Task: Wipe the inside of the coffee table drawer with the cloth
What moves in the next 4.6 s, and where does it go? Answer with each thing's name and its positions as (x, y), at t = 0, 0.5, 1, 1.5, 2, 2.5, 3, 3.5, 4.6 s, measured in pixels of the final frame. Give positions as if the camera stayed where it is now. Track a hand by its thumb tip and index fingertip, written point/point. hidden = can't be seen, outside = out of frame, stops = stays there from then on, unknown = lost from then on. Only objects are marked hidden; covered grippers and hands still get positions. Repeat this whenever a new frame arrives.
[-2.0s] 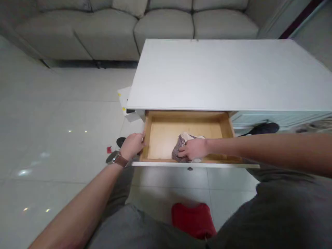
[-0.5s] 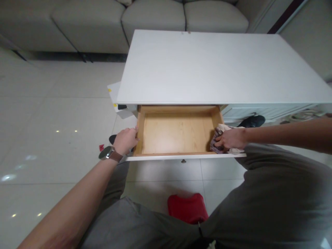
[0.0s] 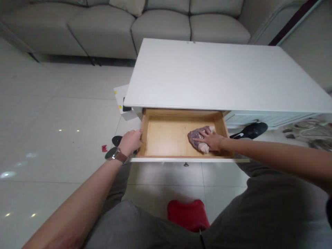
purple and beige cloth: (201, 138) (171, 123) (174, 124) (207, 138) (203, 145) (168, 145) (156, 135) (172, 122) (204, 143)
right hand: (207, 148)/(194, 137) (170, 132)/(166, 121) (175, 132)/(171, 122) (206, 145)/(200, 132) (209, 151)/(196, 142) (173, 151)/(162, 145) (158, 140)/(150, 132) (174, 130)/(167, 120) (209, 152)/(198, 140)

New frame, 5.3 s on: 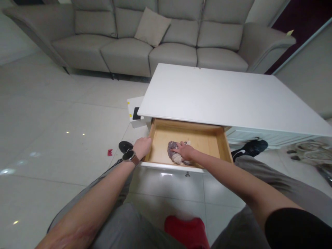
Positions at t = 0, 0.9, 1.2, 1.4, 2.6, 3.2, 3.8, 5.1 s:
purple and beige cloth: (177, 152) (162, 132) (183, 134) (202, 138) (183, 153) (160, 152) hidden (207, 156)
right hand: (182, 161)/(171, 151) (161, 138)/(158, 130) (185, 142)/(180, 132) (203, 146)/(197, 135) (188, 163)/(178, 152) (161, 161)/(154, 150) unknown

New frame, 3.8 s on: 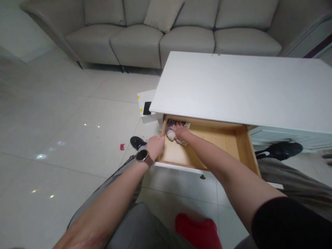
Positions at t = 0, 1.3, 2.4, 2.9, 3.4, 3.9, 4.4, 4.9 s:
purple and beige cloth: hidden (224, 157) (178, 150) (173, 140) (177, 130) (221, 138) (207, 148) (172, 151)

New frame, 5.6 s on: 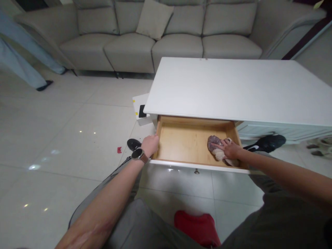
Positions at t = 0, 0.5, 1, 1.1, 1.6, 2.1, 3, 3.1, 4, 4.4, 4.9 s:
purple and beige cloth: (218, 149) (212, 133) (182, 132) (174, 131) (167, 149) (194, 147) (217, 150) stops
right hand: (221, 157)/(211, 143) (216, 139)/(207, 130) (182, 139)/(176, 128) (174, 140)/(168, 129) (165, 156)/(162, 146) (196, 157)/(187, 143) (220, 160)/(210, 145) stops

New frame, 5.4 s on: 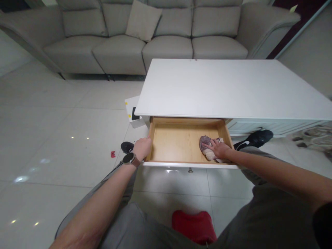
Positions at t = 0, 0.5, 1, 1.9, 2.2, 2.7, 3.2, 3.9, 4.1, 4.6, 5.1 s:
purple and beige cloth: (210, 148) (210, 148) (210, 148) (210, 148) (210, 148) (210, 148) (209, 148) (212, 129) (225, 129) (225, 138) (224, 148)
right hand: (213, 157)/(203, 142) (213, 157)/(203, 142) (213, 157)/(203, 143) (214, 157)/(203, 143) (213, 157)/(203, 143) (213, 157)/(203, 143) (213, 157)/(203, 142) (210, 139)/(207, 133) (214, 136)/(212, 132) (220, 147)/(218, 143) (227, 153)/(224, 150)

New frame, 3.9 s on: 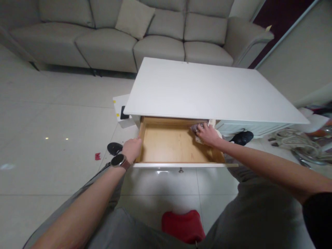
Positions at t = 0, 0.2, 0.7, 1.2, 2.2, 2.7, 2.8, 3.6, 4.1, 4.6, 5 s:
purple and beige cloth: (201, 130) (214, 130) (213, 139) (213, 148) (214, 139) (218, 142) (219, 143) (169, 142) (202, 128) (182, 126) (165, 125)
right hand: (200, 139)/(197, 134) (203, 137)/(202, 133) (209, 147)/(207, 144) (215, 153)/(212, 150) (210, 148)/(209, 145) unknown

